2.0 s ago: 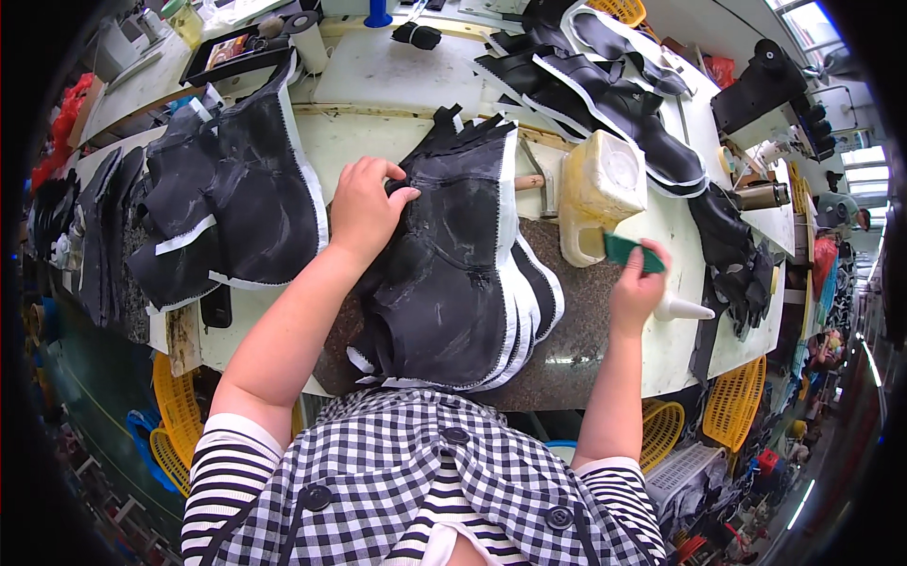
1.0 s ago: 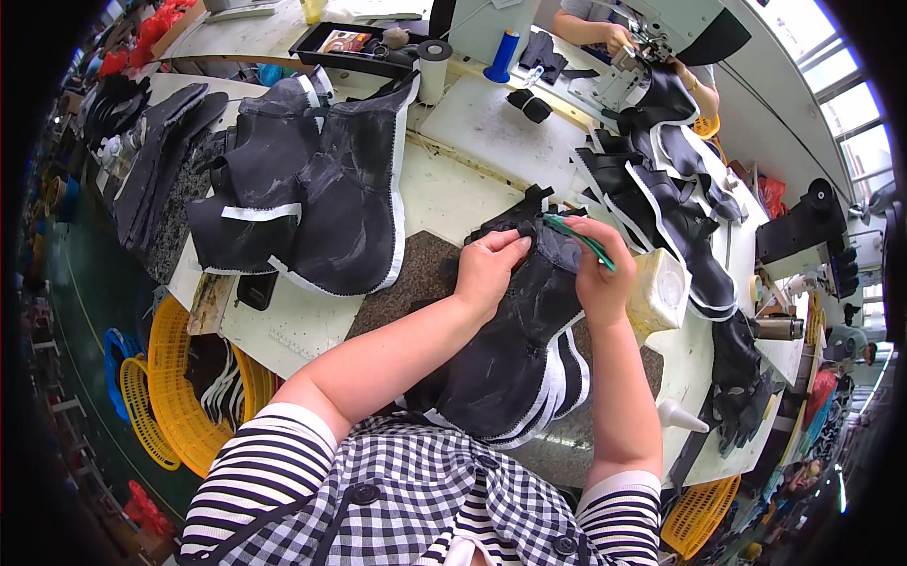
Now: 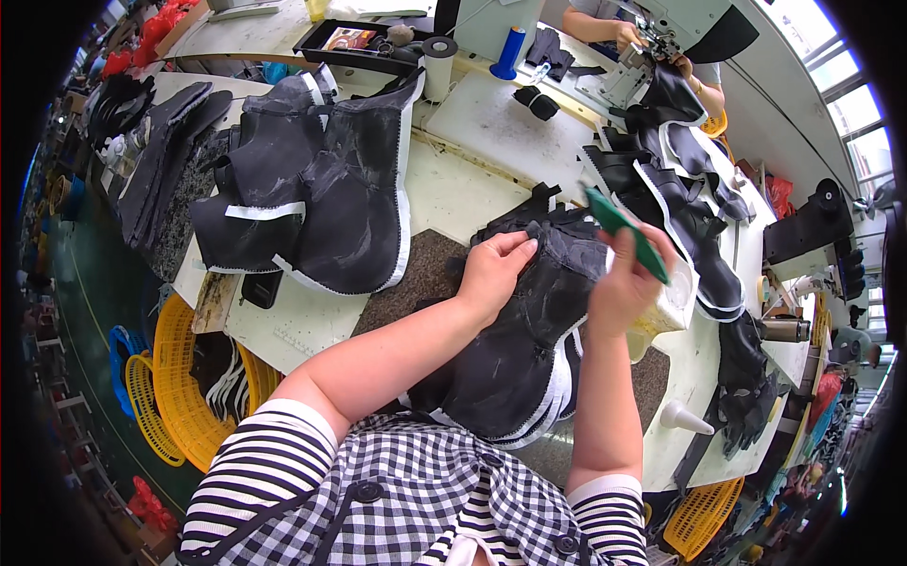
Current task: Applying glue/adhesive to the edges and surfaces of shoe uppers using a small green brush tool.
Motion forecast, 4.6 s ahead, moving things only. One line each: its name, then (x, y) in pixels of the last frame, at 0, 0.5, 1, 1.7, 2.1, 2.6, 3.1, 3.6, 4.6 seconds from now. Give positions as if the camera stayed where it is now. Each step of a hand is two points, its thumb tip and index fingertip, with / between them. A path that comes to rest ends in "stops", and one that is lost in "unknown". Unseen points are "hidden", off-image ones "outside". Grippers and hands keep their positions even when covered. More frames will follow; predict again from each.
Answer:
green glue brush: (624, 232) (677, 342) (673, 362) (646, 351) (635, 303) (568, 240) (541, 278) (566, 310) (573, 300)
black shoe upper with white trim: (530, 328) (565, 304) (287, 139) (276, 157) stops
left hand: (533, 246)/(533, 243) (535, 308)/(554, 274) (241, 142)/(229, 112) (463, 409)/(485, 375) (512, 289)/(536, 249) (520, 297)/(519, 249) (496, 299)/(513, 249) (514, 297)/(519, 263) (497, 293)/(517, 246)
right hand: (622, 234)/(638, 227) (690, 351)/(691, 340) (686, 371)/(690, 363) (658, 350)/(664, 347) (655, 298)/(658, 293) (579, 229)/(586, 218) (559, 280)/(548, 261) (572, 303)/(571, 299) (578, 288)/(585, 279)

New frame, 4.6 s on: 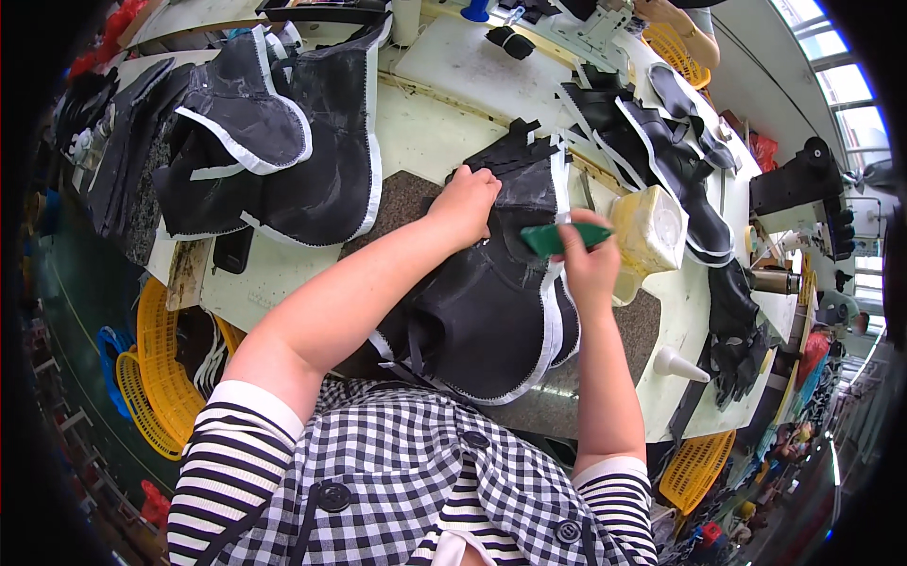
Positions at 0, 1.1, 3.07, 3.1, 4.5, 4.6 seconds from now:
green glue brush: (560, 238) (572, 198) (643, 303) (641, 299) (532, 368) (497, 390)
black shoe upper with white trim: (492, 283) (492, 283) (513, 305) (510, 304) (497, 283) (497, 283)
left hand: (479, 235)/(497, 184) (481, 228)/(488, 191) (442, 342)/(424, 343) (446, 349)/(432, 343) (446, 332)/(472, 294) (447, 330)/(472, 291)
right hand: (564, 225)/(571, 215) (581, 183)/(589, 178) (651, 303)/(659, 297) (649, 299)/(657, 293) (534, 373)/(540, 367) (508, 385)/(514, 379)

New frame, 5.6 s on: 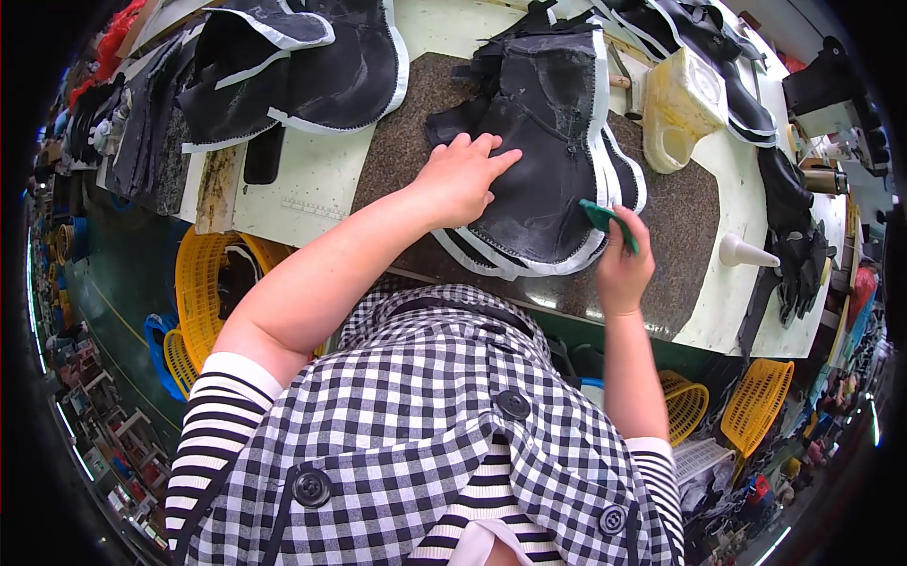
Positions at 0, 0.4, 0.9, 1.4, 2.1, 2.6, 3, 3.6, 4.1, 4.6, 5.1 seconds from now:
green glue brush: (607, 222) (585, 229) (636, 149) (713, 168) (559, 39) (553, 29) (535, 68) (512, 126) (493, 143) (510, 133) (566, 93)
black shoe upper with white trim: (541, 153) (541, 153) (541, 153) (541, 153) (552, 157) (550, 151) (544, 150) (540, 131) (534, 130) (542, 126) (525, 122)
left hand: (482, 196)/(515, 154) (484, 196)/(513, 153) (485, 201)/(516, 156) (503, 189)/(509, 145) (506, 79)/(499, 81) (506, 76)/(503, 80) (499, 60)/(503, 68) (474, 190)/(460, 194) (470, 192)/(467, 189) (468, 191)/(466, 189) (488, 68)/(484, 71)
right hand: (599, 227)/(601, 213) (585, 246)/(581, 236) (659, 144)/(664, 133) (715, 162)/(723, 162) (563, 20)/(573, 14) (550, 20)/(555, 12) (544, 60)/(542, 46) (525, 120)/(517, 104) (500, 125)/(498, 110) (522, 142)/(515, 129) (567, 83)/(572, 67)

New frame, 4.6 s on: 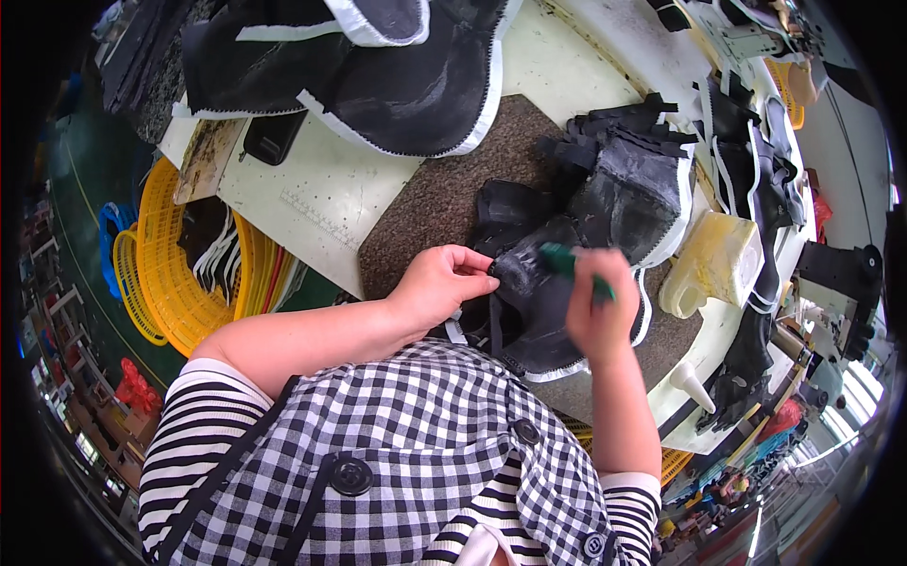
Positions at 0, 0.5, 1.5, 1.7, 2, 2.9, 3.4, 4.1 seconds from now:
green glue brush: (571, 266) (640, 242) (674, 196) (664, 220) (683, 294) (678, 324) (698, 319) (718, 231)
black shoe upper with white trim: (595, 243) (587, 247) (595, 254) (597, 250) (594, 255) outside (351, 7) (351, 7)
left hand: (497, 281)/(492, 268) (580, 159)/(570, 149) (616, 166)/(615, 157) (601, 166)/(591, 135) (513, 309)/(532, 294) outside (351, 157)/(364, 149) (606, 194)/(622, 150)
right hand: (576, 276)/(579, 273) (647, 232)/(663, 220) (656, 210)/(667, 181) (658, 232)/(668, 210) (697, 306)/(707, 288) (686, 338)/(693, 321) (703, 320)/(712, 320) (732, 233)/(739, 231)

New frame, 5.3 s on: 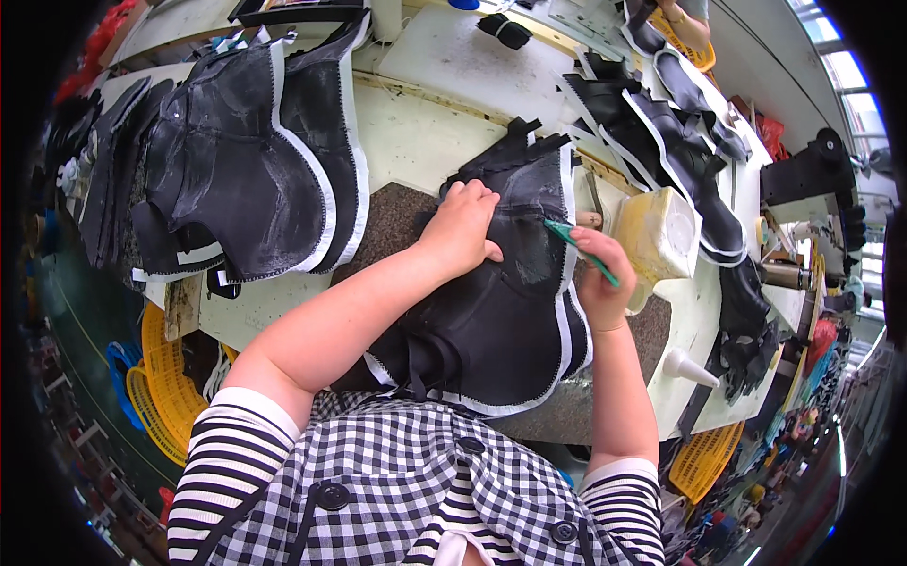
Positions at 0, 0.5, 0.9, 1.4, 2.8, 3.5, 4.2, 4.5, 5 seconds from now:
green glue brush: (581, 250) (573, 187) (585, 198) (641, 300) (486, 394) (549, 389) (556, 322) (525, 377) (641, 328)
left hand: (495, 255)/(495, 199) (492, 255)/(497, 198) (494, 255)/(497, 201) (480, 319)/(490, 250) (436, 350)/(459, 309) (432, 346)/(459, 313) (433, 347)/(463, 315) (433, 348)/(460, 314) (431, 359)/(458, 326)
right hand: (586, 254)/(585, 246) (579, 179)/(585, 163) (589, 192)/(595, 178) (650, 300)/(659, 294) (493, 390)/(485, 388) (546, 391)/(551, 387) (560, 330)/(558, 327) (533, 372)/(534, 365) (636, 331)/(637, 319)

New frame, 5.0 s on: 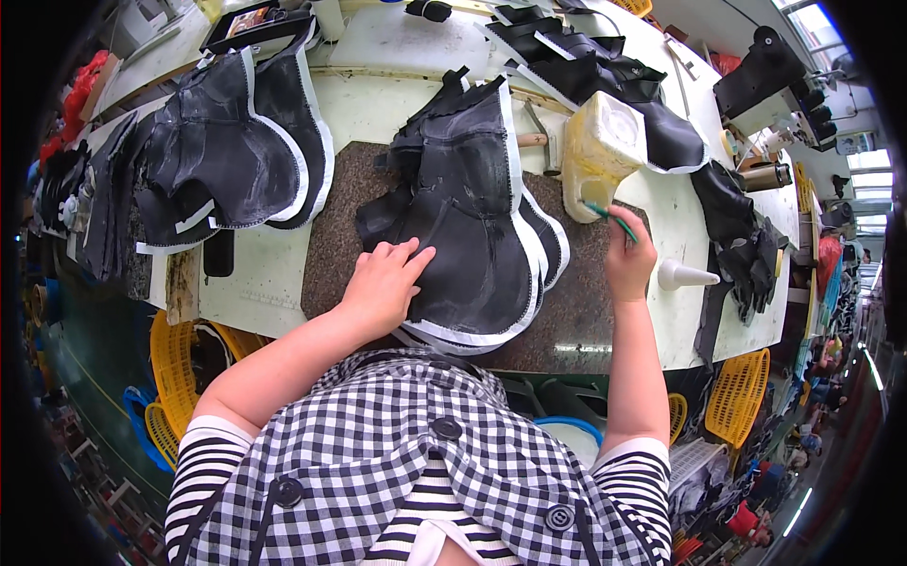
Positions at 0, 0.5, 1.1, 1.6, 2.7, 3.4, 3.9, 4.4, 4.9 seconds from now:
green glue brush: (612, 219) (619, 220) (592, 177) (458, 103) (471, 169) (411, 219) (417, 248) (456, 244) (427, 239)
black shoe upper with white trim: (465, 219) (465, 219) (456, 213) (466, 218) (470, 213) (469, 199) (472, 203) (474, 212) (455, 193)
left hand: (411, 289)/(430, 249) (411, 291)/(428, 248) (401, 158)/(395, 141) (424, 158)/(420, 159) (415, 150)/(417, 155) (420, 284)/(407, 275) (422, 285)/(408, 276) (416, 281)/(401, 273) (375, 212)/(374, 197)
right hand: (609, 225)/(604, 209) (621, 223)/(621, 211) (605, 165)/(610, 157) (459, 93)/(461, 81) (472, 166)/(470, 154) (415, 212)/(407, 199) (433, 243)/(407, 235) (460, 252)/(444, 240) (441, 248)/(425, 237)

